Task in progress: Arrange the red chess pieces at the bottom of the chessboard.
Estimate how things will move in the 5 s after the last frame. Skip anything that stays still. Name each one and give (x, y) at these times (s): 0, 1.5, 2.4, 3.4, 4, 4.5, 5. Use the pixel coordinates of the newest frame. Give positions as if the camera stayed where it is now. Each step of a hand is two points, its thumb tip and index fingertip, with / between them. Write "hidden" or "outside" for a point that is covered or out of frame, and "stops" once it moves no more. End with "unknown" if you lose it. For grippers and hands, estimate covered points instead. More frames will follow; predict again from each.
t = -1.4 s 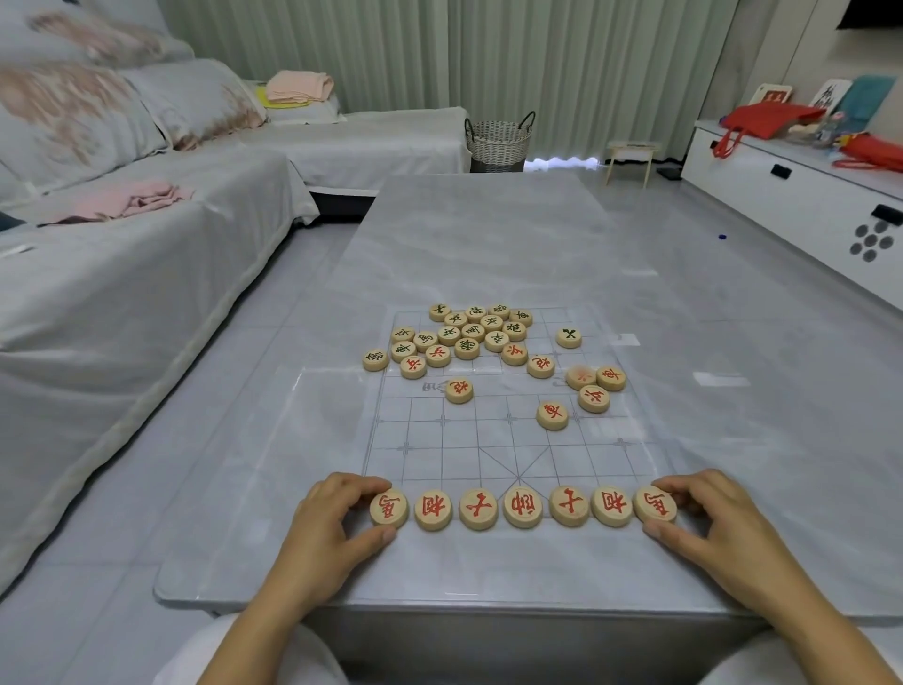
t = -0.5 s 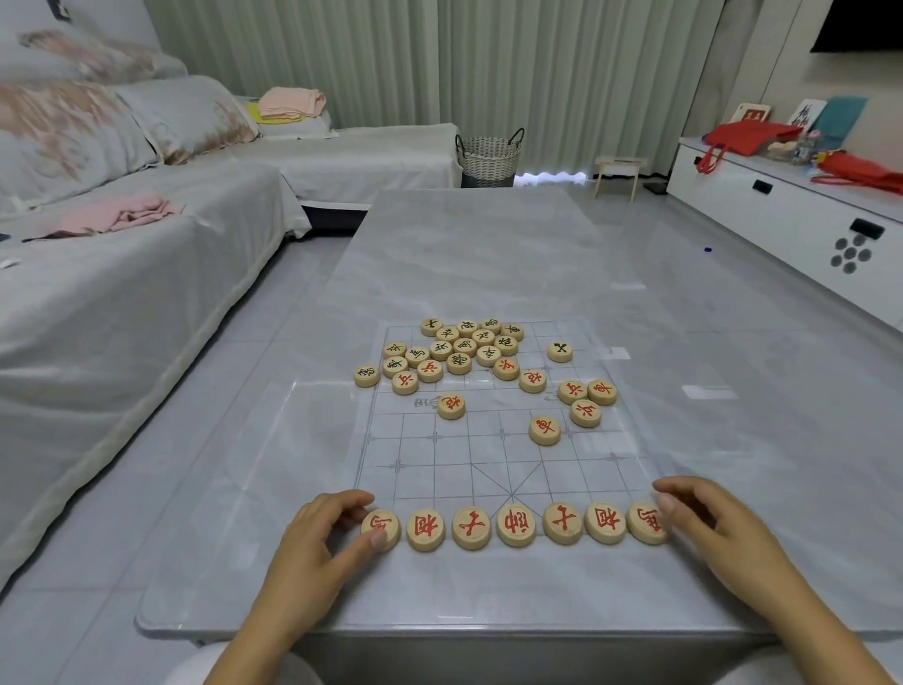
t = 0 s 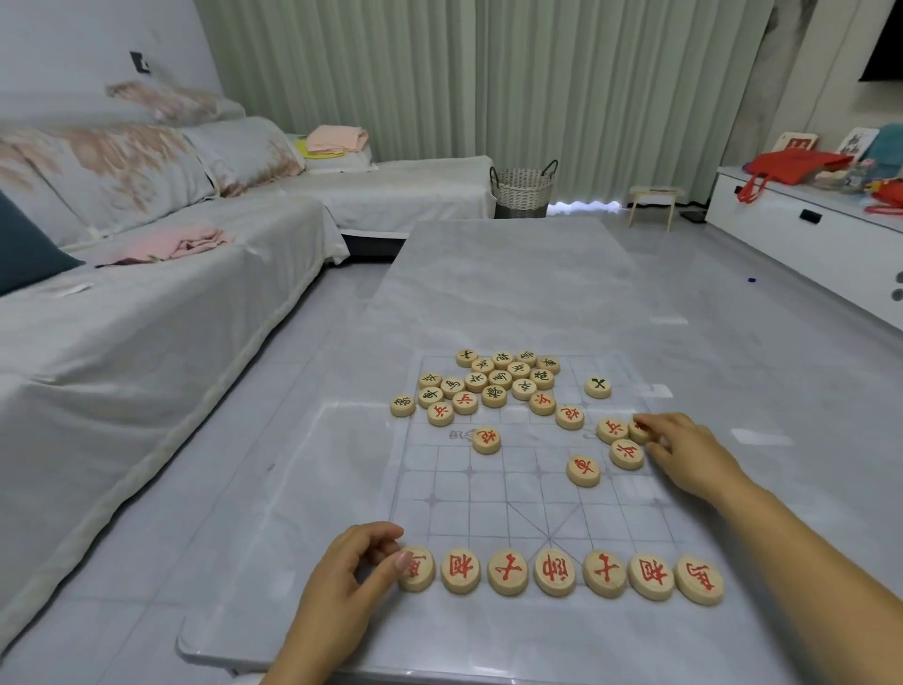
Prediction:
red chariot chess piece: (641, 429) (726, 510) (733, 517) (754, 570) (749, 584) stops
red chariot chess piece: (583, 470) (583, 470) (406, 471) (368, 565) stops
left hand: (411, 558)/(407, 523) (500, 449)/(489, 427) (428, 468)/(416, 458) (373, 591)/(372, 548) (372, 593)/(373, 551) (372, 590)/(370, 546) (375, 598)/(367, 541)
right hand: (648, 437)/(638, 416) (701, 528)/(699, 497) (717, 533)/(700, 504) (742, 594)/(745, 551) (729, 609)/(742, 570) (743, 614)/(741, 569) (740, 604)/(740, 571)

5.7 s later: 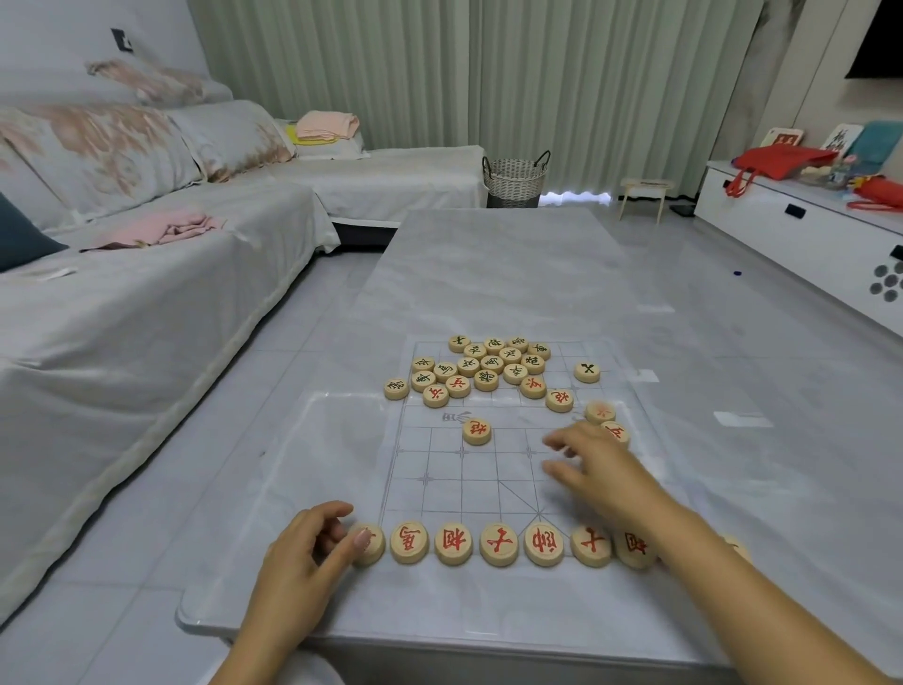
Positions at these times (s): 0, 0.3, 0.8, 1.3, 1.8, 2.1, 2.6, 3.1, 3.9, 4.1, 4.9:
red cannon chess piece: (477, 431) (475, 430) (664, 399) (642, 474) stops
red cannon chess piece: (559, 400) (559, 400) (559, 400) (559, 400) (559, 400) (532, 416) (479, 447) (407, 458) (423, 470) stops
left hand: (362, 534)/(357, 511) (367, 530)/(355, 515) (365, 535)/(353, 505) (356, 536)/(363, 512) (467, 448)/(471, 428) (577, 408)/(568, 386) (490, 446)/(501, 440) (404, 469)/(404, 435) (430, 475)/(425, 450) (431, 476)/(425, 451) (421, 476)/(417, 447)
right hand: (543, 456)/(539, 427) (471, 428)/(475, 408) (645, 410)/(656, 392) (630, 487)/(628, 458) (632, 486)/(628, 455) (633, 487)/(628, 454) (634, 489)/(631, 458) (634, 494)/(631, 464) (635, 496)/(630, 464) (635, 496)/(630, 464) (636, 488)/(633, 452)

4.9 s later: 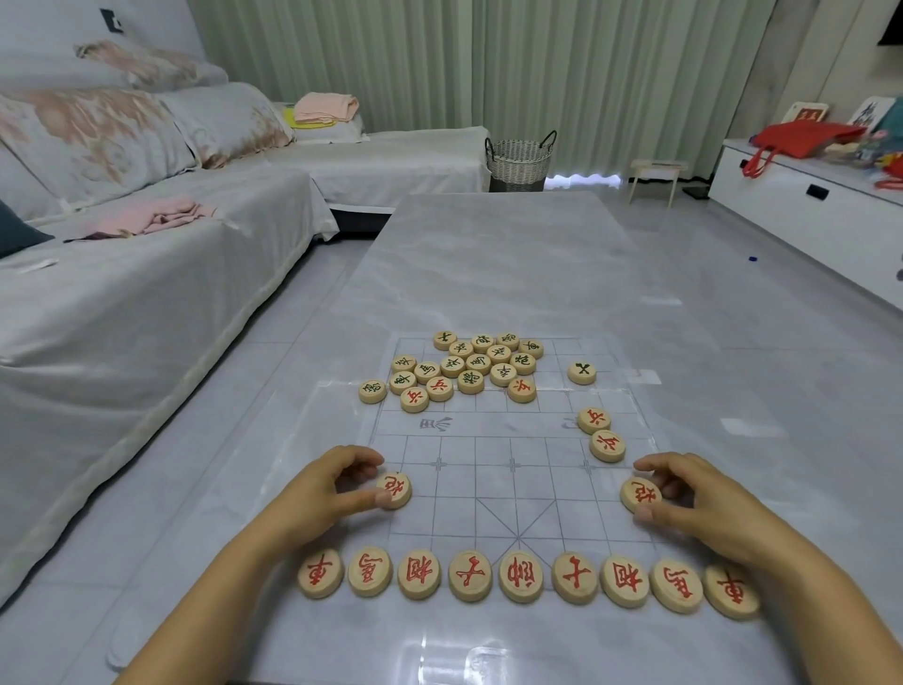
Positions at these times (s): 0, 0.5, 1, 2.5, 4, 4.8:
red soldier chess piece: (607, 445) (607, 445) (664, 449) (673, 461) stops
red soldier chess piece: (594, 419) (594, 419) (594, 419) (594, 419) (585, 463) (585, 460)
left hand: (390, 495)/(387, 460) (370, 460)/(381, 456) (358, 455)/(375, 452) (542, 425)/(534, 409) (596, 479)/(580, 442) (604, 476)/(577, 442)
right hand: (631, 510)/(628, 468) (592, 450)/(612, 430) (678, 445)/(683, 437) (666, 472)/(668, 444) (662, 470)/(664, 442) (661, 472)/(670, 449)

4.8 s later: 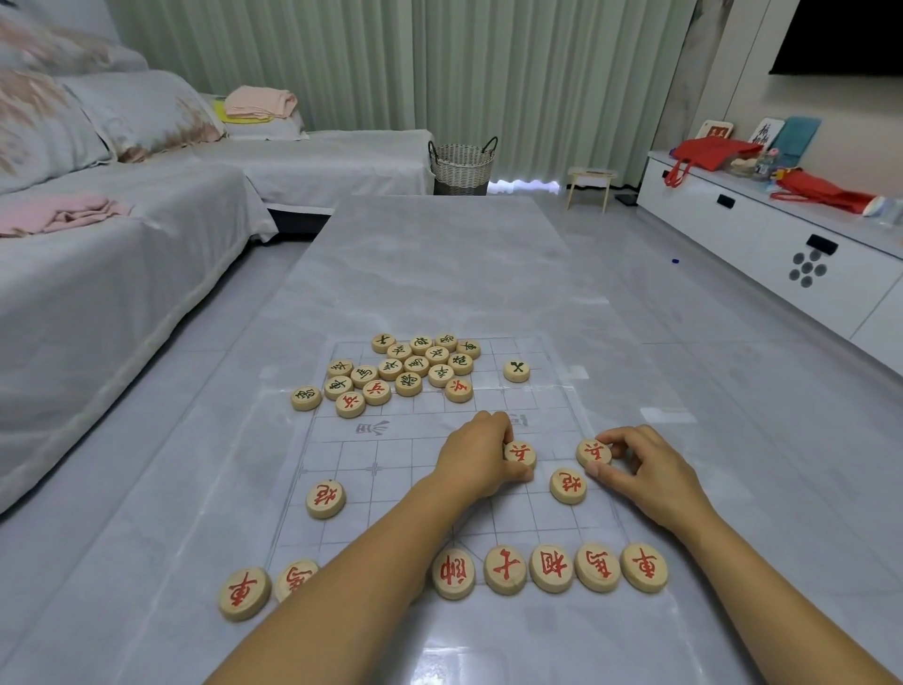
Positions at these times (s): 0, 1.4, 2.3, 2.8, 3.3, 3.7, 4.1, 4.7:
red soldier chess piece: (459, 390) (459, 390) (456, 451) (450, 458) stops
red soldier chess piece: (377, 391) (377, 391) (397, 448) (393, 457) (372, 452) (375, 463) stops
left hand: (535, 469)/(511, 438) (365, 405)/(361, 398) (399, 446)/(410, 419) (404, 470)/(398, 437) (396, 464)/(369, 437) (382, 476)/(381, 437) stops
right hand: (586, 462)/(595, 439) (620, 401)/(617, 398) (425, 459)/(458, 429) (441, 452)/(443, 427) (442, 458)/(444, 431) (442, 456)/(444, 430) (442, 458)/(444, 430) (442, 465)/(447, 433)

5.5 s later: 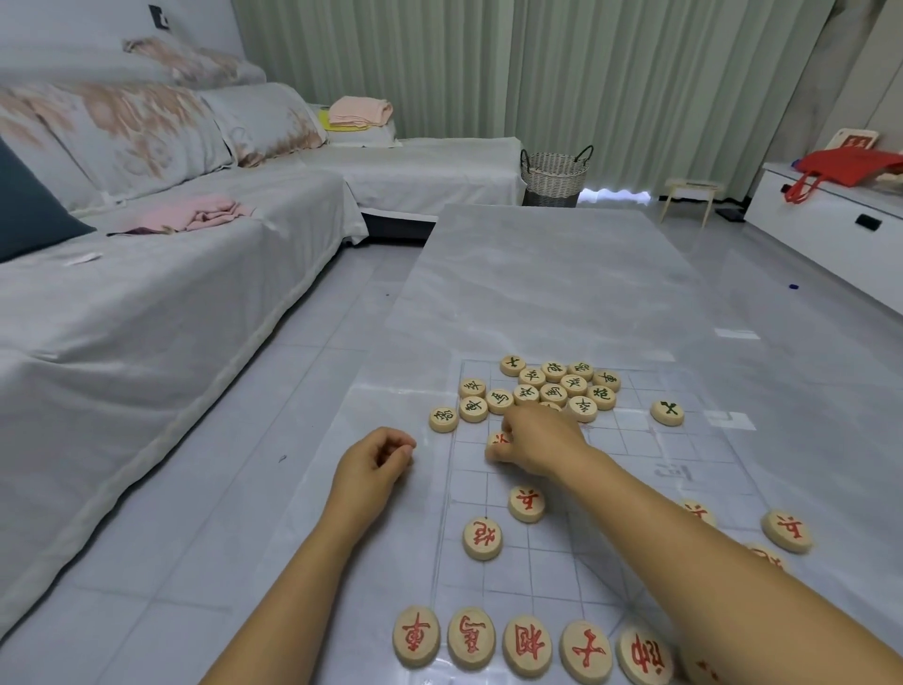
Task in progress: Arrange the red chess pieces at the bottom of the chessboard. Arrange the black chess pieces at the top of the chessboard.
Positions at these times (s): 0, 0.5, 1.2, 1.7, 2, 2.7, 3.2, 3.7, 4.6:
red soldier chess piece: (499, 443) (442, 486) (443, 499) stops
black advisor chess piece: (667, 411) (667, 411) (667, 411) (667, 411) (667, 411) (674, 419) (645, 419) stops
black elephant chess piece: (580, 370) (580, 370) (580, 370) (580, 370) (580, 370) (580, 370) (580, 370) (580, 370) (595, 390)
left hand: (404, 447)/(415, 448) (406, 451)/(415, 450) (433, 472)/(438, 477) (424, 461)/(429, 477) (423, 456)/(430, 479) (428, 447)/(436, 453) (509, 424)/(487, 380) (559, 366)/(552, 345) (589, 380)/(611, 362)
right hand: (482, 444)/(509, 442) (431, 489)/(437, 450) (437, 506)/(446, 471) (604, 421)/(608, 407) (686, 425)/(696, 402) (662, 426)/(666, 405) (631, 427)/(639, 407) (641, 428)/(631, 396) (643, 430)/(640, 396)

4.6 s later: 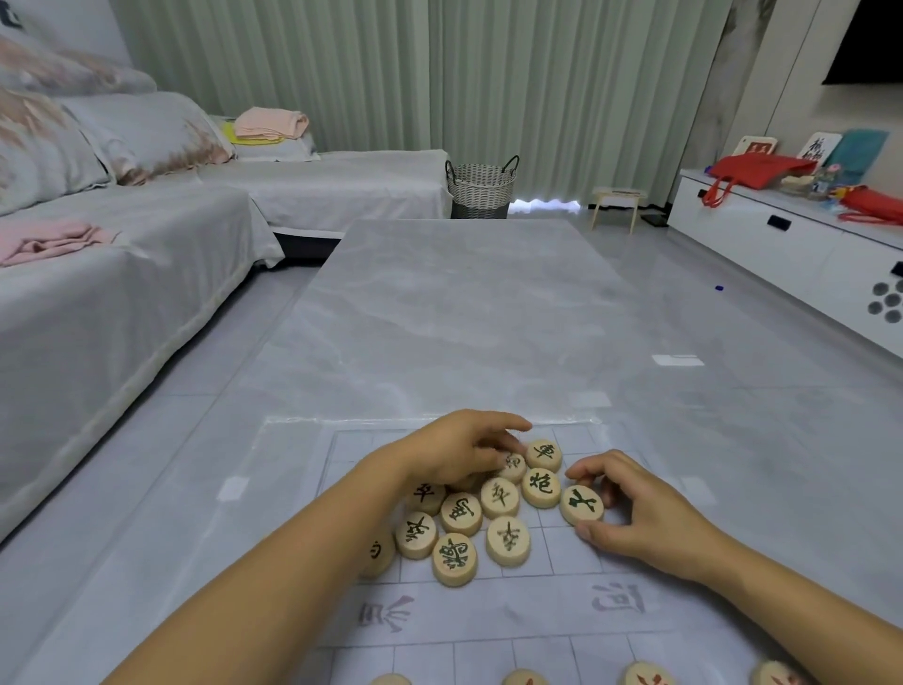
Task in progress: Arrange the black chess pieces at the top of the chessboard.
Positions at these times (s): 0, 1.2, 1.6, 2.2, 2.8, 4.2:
black general chess piece: (454, 558) (454, 558) (442, 585) (486, 425) stops
black advisor chess piece: (581, 504) hidden (587, 516) (587, 516) (587, 516) (566, 407)
black advisor chess piece: (387, 461) (387, 461) (387, 461) (387, 461) (387, 461) (410, 457)
black elephant chess piece: (511, 465) hidden (500, 485) stops
left hand: (500, 454)/(529, 424) (305, 505)/(305, 514) (309, 498)/(304, 511) (301, 489)/(307, 500) (295, 488)/(307, 499) (414, 468)/(424, 431)
right hand: (575, 525)/(567, 476) (447, 572)/(428, 507) (435, 599)/(430, 544) (474, 429)/(493, 403) (471, 433)/(485, 409) (569, 427)/(562, 401)

